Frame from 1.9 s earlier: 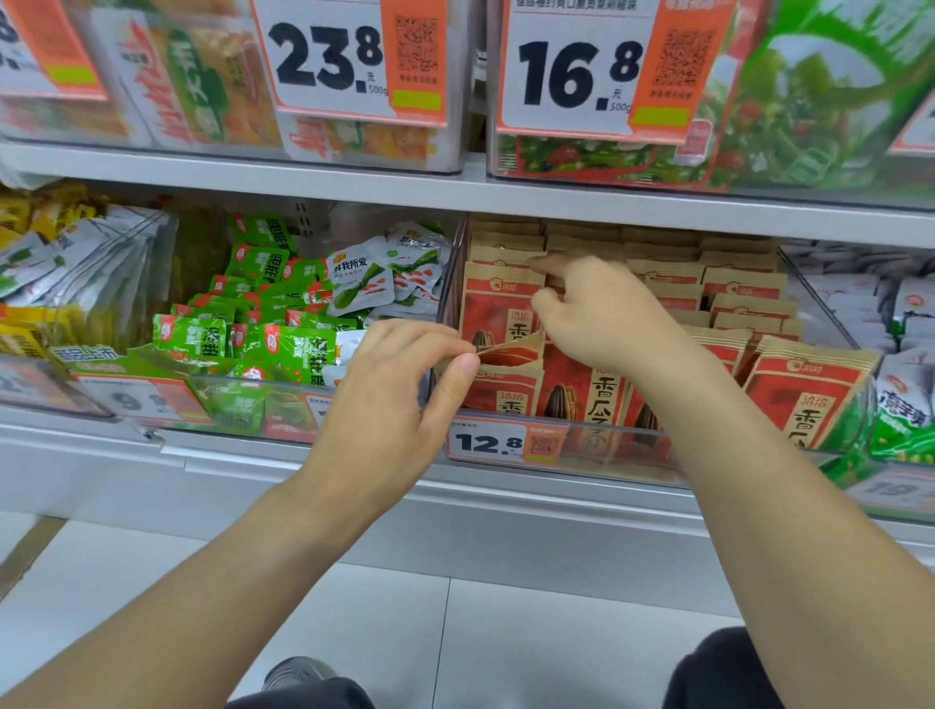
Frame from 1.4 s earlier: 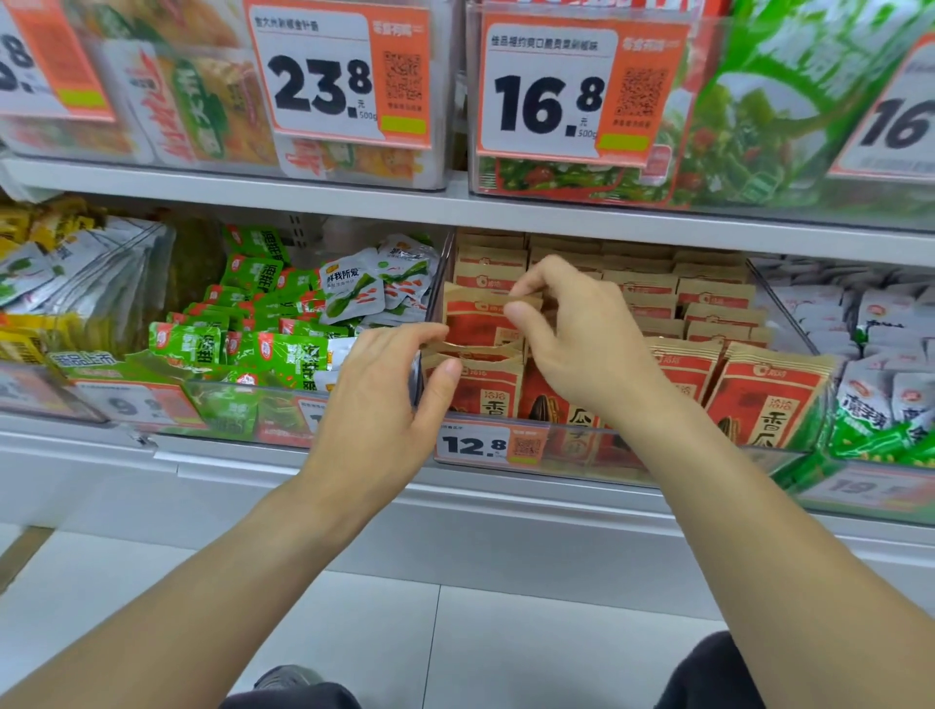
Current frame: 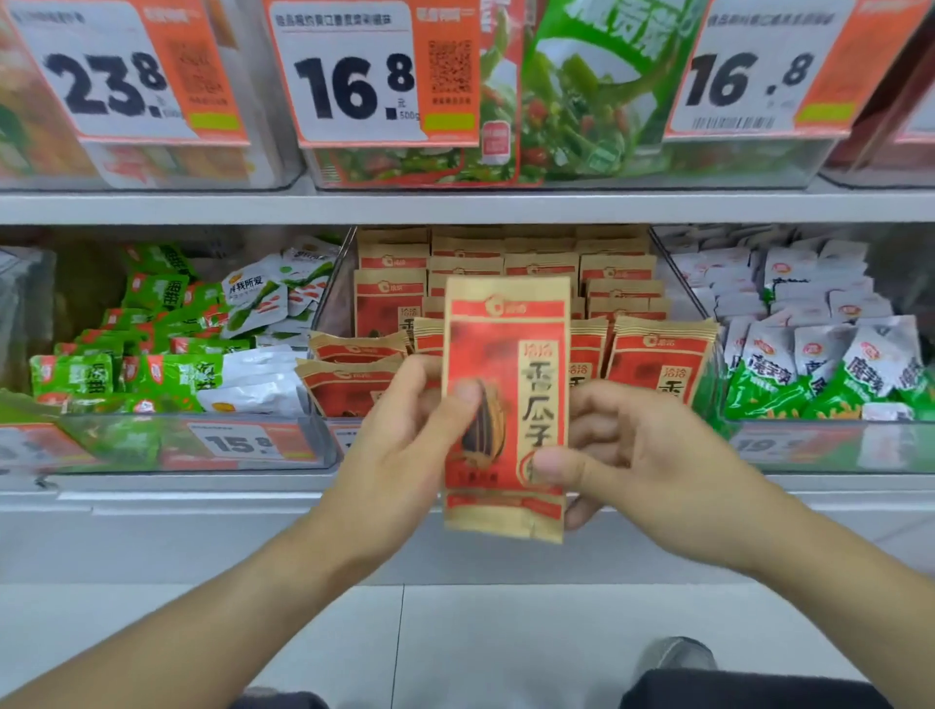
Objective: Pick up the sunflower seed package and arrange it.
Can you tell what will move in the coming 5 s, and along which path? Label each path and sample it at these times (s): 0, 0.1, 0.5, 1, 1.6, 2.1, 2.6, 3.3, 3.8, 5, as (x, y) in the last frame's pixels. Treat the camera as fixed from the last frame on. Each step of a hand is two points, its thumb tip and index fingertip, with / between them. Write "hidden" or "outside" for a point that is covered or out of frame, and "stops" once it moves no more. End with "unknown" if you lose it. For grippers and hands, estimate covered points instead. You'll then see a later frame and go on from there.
red and tan sunflower seed packet: (505, 406) (535, 368) (537, 362) (535, 368) (530, 462) (502, 482) (504, 480) (552, 378) (546, 373) (516, 501)
left hand: (481, 379)/(483, 383) (505, 437)/(502, 402) (503, 446)/(501, 401) (517, 445)/(506, 424) (536, 462)/(512, 393) (491, 402)/(491, 422) (496, 389)/(486, 450) (532, 463)/(514, 485) (519, 440)/(504, 469) (524, 415)/(535, 398)
right hand: (538, 462)/(534, 432) (563, 418)/(554, 390) (554, 487)/(554, 380) (552, 486)/(542, 394) (538, 457)/(495, 447) (506, 479)/(502, 355) (519, 432)/(519, 459) (531, 444)/(557, 369) (549, 492)/(554, 313) (526, 418)/(517, 433)

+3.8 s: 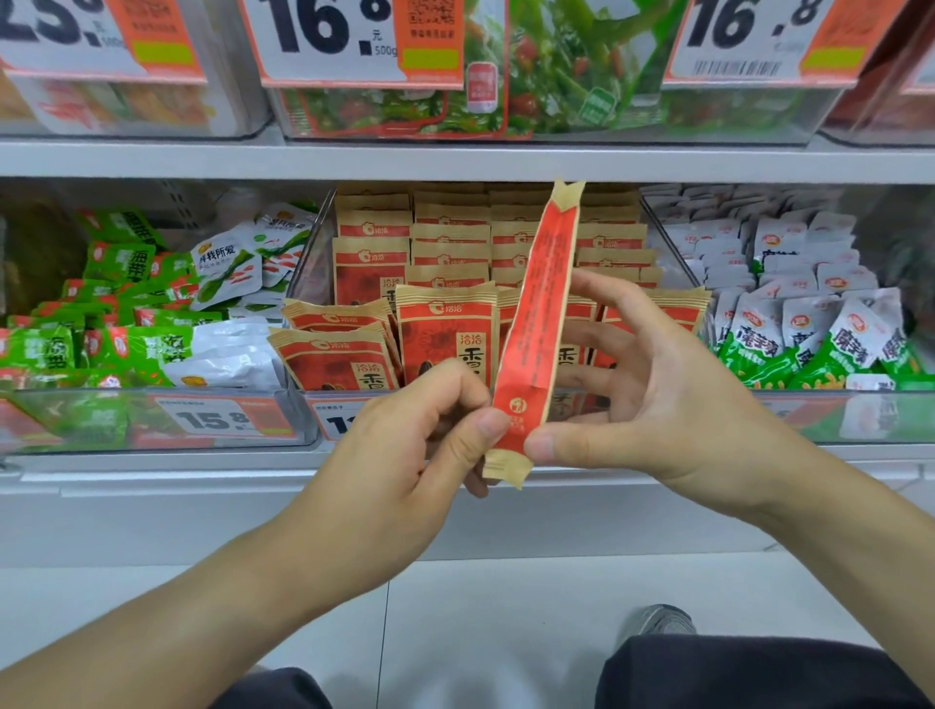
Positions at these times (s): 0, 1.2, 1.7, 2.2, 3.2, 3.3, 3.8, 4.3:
red and tan sunflower seed packet: (536, 333) (498, 473) (488, 471) (511, 367) (478, 334) (477, 338) (481, 401) (480, 447)
left hand: (506, 408)/(491, 439) (511, 382)/(523, 368) (492, 370)/(529, 394) (549, 448)/(509, 319) (487, 410)/(511, 346) (492, 405)/(521, 348) (456, 369)/(497, 372) (470, 393)/(453, 339)
right hand: (537, 462)/(543, 277) (514, 384)/(504, 401) (511, 389)/(506, 405) (518, 407)/(519, 324) (511, 451)/(502, 343) (511, 454)/(500, 343) (538, 395)/(534, 334) (498, 410)/(511, 389)

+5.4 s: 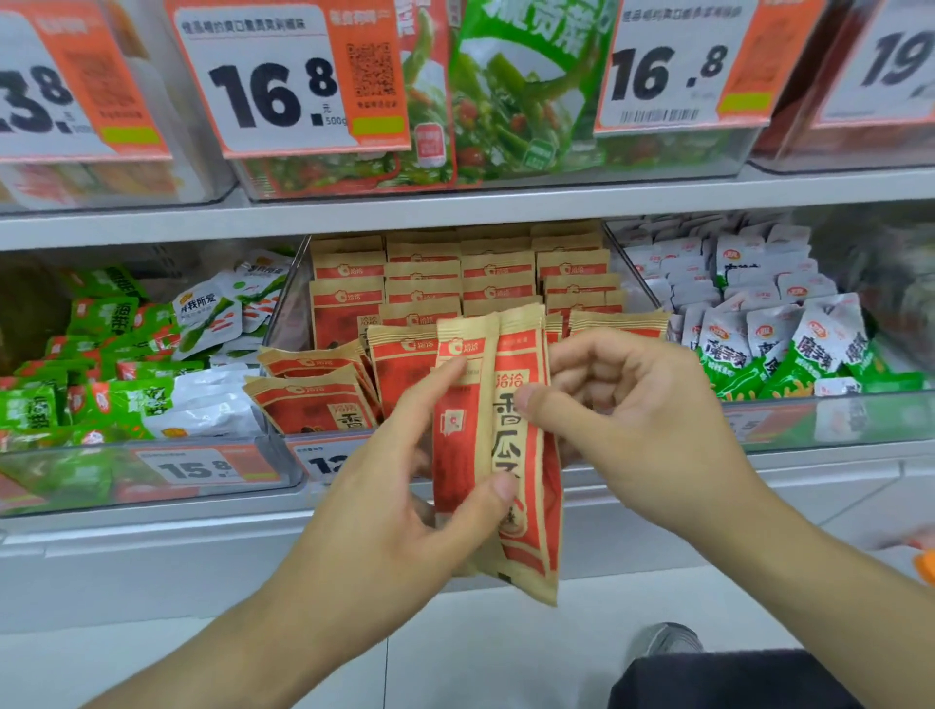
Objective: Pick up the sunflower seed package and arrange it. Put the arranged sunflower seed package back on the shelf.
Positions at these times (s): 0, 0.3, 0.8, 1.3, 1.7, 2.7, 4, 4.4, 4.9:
red and tan sunflower seed packet: (498, 446) (519, 433) (492, 415) (491, 417) (457, 415) (285, 299) (309, 349) stops
red and tan sunflower seed packet: (346, 308) (346, 308) (346, 308) (346, 308) (346, 308) (346, 308) (346, 308) (313, 323) (309, 204)
left hand: (517, 496)/(471, 351) (540, 549)/(481, 353) (485, 523)/(469, 355) (527, 520)/(456, 342) (474, 478)/(494, 422) (277, 404)/(264, 333) (300, 407)/(272, 324) (300, 401)/(268, 326) (209, 326)/(195, 278)
right hand: (516, 395)/(528, 386) (538, 366)/(546, 362) (487, 450)/(483, 356) (494, 446)/(478, 362) (479, 433)/(506, 313) (338, 280)/(344, 263) (362, 301)/(382, 268) (339, 309)/(346, 310) (426, 152)/(440, 167)

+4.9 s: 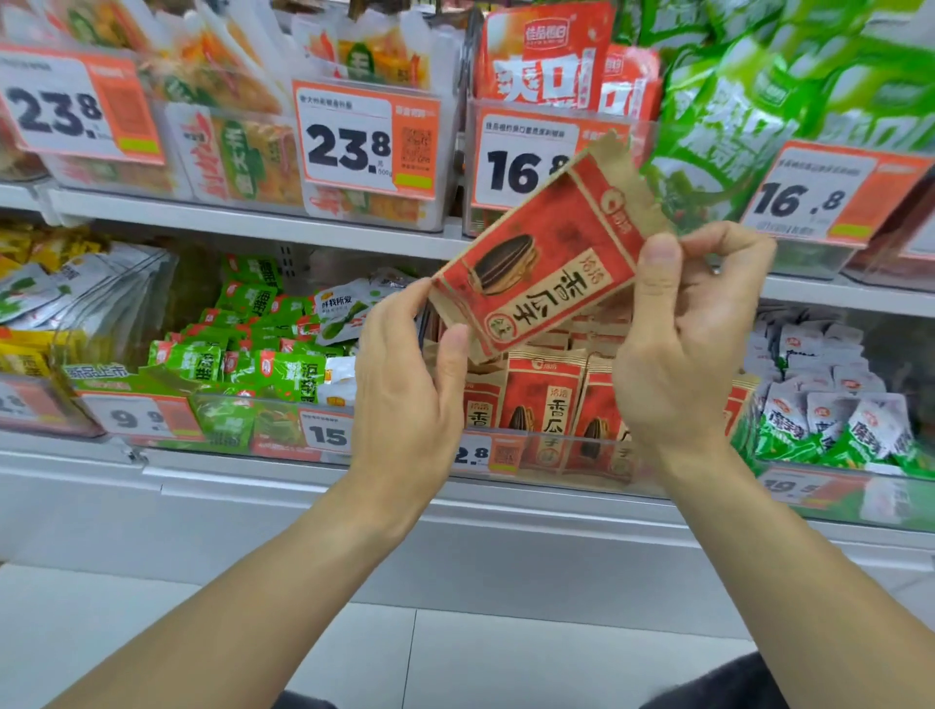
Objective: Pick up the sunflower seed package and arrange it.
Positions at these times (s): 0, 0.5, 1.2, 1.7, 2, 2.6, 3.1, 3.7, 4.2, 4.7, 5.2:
red and tan sunflower seed packet: (552, 251) (550, 462) (578, 485) (572, 454) (573, 449) (580, 451) (592, 482) (581, 510) (621, 466) (606, 447) (594, 417)
left hand: (450, 321)/(426, 285) (528, 382)/(549, 406) (546, 421)/(568, 448) (562, 456)/(564, 452) (565, 464)/(562, 450) (576, 480)/(562, 449) (595, 431)/(580, 437) (565, 440)/(555, 473) (630, 511)/(572, 526) (617, 511)/(587, 528) (606, 478)/(581, 496)
right hand: (662, 236)/(680, 248) (585, 350)/(602, 344) (607, 440)/(582, 460) (607, 473)/(583, 454) (610, 533)/(579, 453) (623, 560)/(591, 449) (621, 470)/(617, 440) (598, 456)/(584, 490) (637, 404)/(603, 452) (614, 451)/(613, 452) (631, 513)/(607, 437)

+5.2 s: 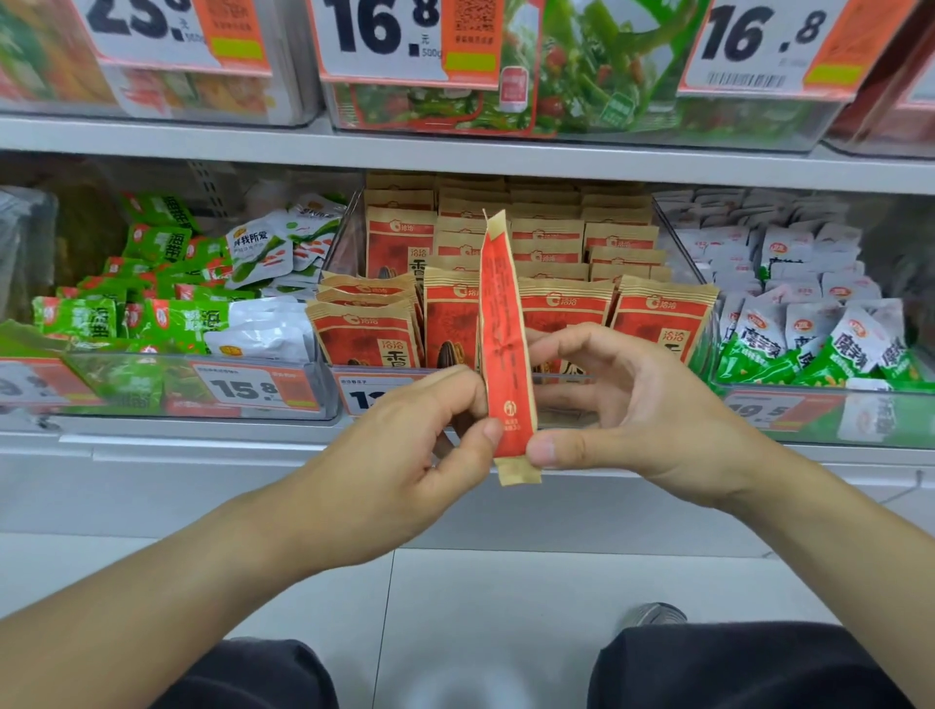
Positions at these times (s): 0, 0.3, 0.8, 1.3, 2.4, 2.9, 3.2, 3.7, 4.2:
red and tan sunflower seed packet: (505, 348) (502, 360) (520, 418) (484, 438) (485, 500) (448, 420) (444, 424) (457, 405) (472, 448)
left hand: (504, 420)/(487, 441) (511, 414)/(485, 454) (494, 450)/(478, 470) (458, 368)/(454, 330) (493, 362)/(538, 387) unknown
right hand: (539, 458)/(524, 371) (514, 489)/(527, 337) (538, 388)/(537, 383) (528, 401)/(519, 414) (512, 415)/(492, 381) (469, 582)/(436, 375) (467, 574)/(431, 374) (482, 479)/(496, 341) (505, 410)/(515, 368)

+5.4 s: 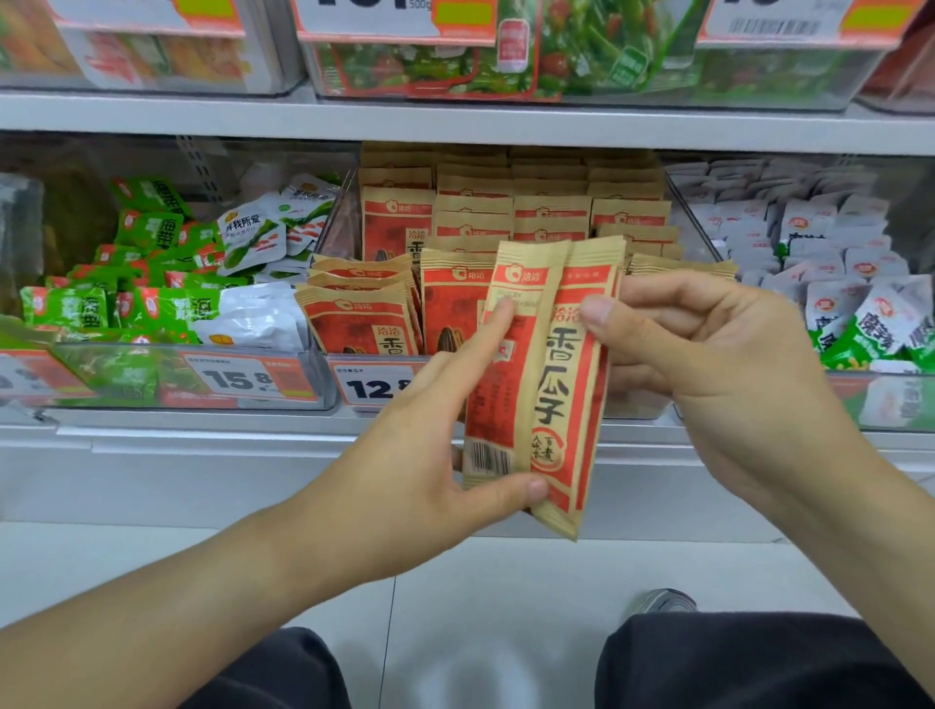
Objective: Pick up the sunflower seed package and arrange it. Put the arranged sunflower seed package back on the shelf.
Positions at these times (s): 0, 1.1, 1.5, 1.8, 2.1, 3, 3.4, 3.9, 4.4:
red and tan sunflower seed packet: (544, 383) (508, 366) (541, 332) (468, 262) (400, 196) (384, 248) (361, 268) (368, 267) hidden
red and tan sunflower seed packet: (396, 222) (396, 222) (396, 222) (396, 222) (396, 222) (396, 222) (396, 222) (389, 238) (341, 216)
left hand: (554, 484)/(507, 290) (546, 460)/(523, 282) (505, 382)/(501, 311) (363, 264)/(325, 174) (332, 307)/(327, 252) (354, 305)/(338, 218) (351, 302)/(362, 252) (352, 302)/(350, 249) (315, 215)/(297, 174)
right hand: (602, 318)/(593, 302) (551, 352)/(541, 263) (568, 360)/(581, 236) unknown

